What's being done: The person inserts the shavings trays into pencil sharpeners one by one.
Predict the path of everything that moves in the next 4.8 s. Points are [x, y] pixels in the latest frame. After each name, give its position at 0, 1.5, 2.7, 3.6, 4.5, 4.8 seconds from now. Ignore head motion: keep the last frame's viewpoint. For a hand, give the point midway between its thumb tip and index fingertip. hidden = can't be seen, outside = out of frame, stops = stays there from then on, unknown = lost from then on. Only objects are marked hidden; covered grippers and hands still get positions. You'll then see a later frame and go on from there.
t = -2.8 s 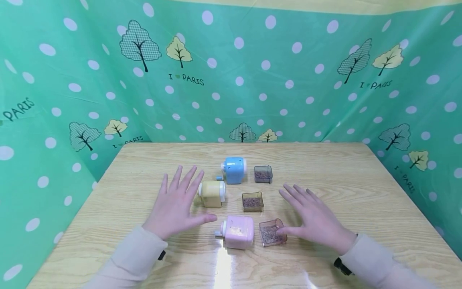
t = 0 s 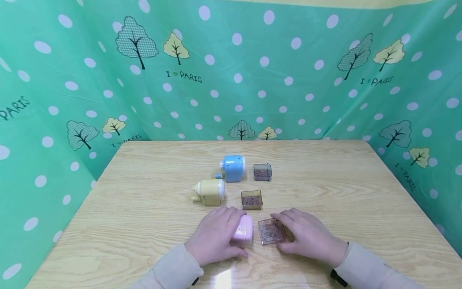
pink translucent shavings tray: [272, 231] [265, 233] [259, 234] stops
right hand: [273, 232] [265, 236] [255, 237] [255, 236] [262, 237] [261, 237]

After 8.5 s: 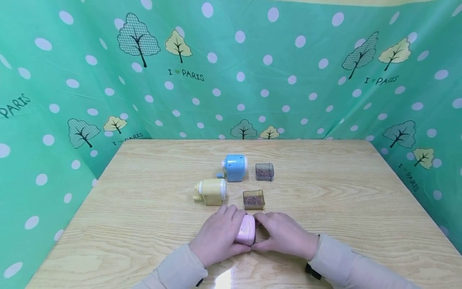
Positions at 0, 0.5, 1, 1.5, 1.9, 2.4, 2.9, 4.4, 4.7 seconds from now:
left hand: [245, 235] [245, 235] [245, 235] [245, 234] [244, 231] [245, 220] [236, 199] [220, 194] [219, 194]
right hand: [248, 237] [248, 237] [248, 237] [253, 228] [253, 211] [255, 200] stops

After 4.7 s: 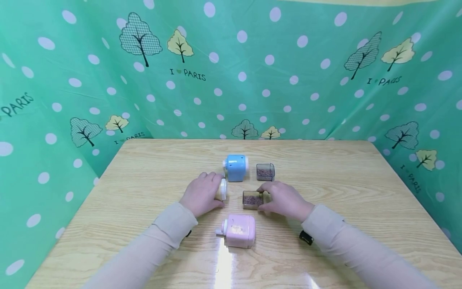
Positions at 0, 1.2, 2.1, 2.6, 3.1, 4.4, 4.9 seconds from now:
yellow translucent shavings tray: [253, 200] [245, 197] [239, 196] [237, 196] [235, 194] stops
right hand: [256, 202] [247, 200] [242, 198] [239, 198] [237, 198] stops

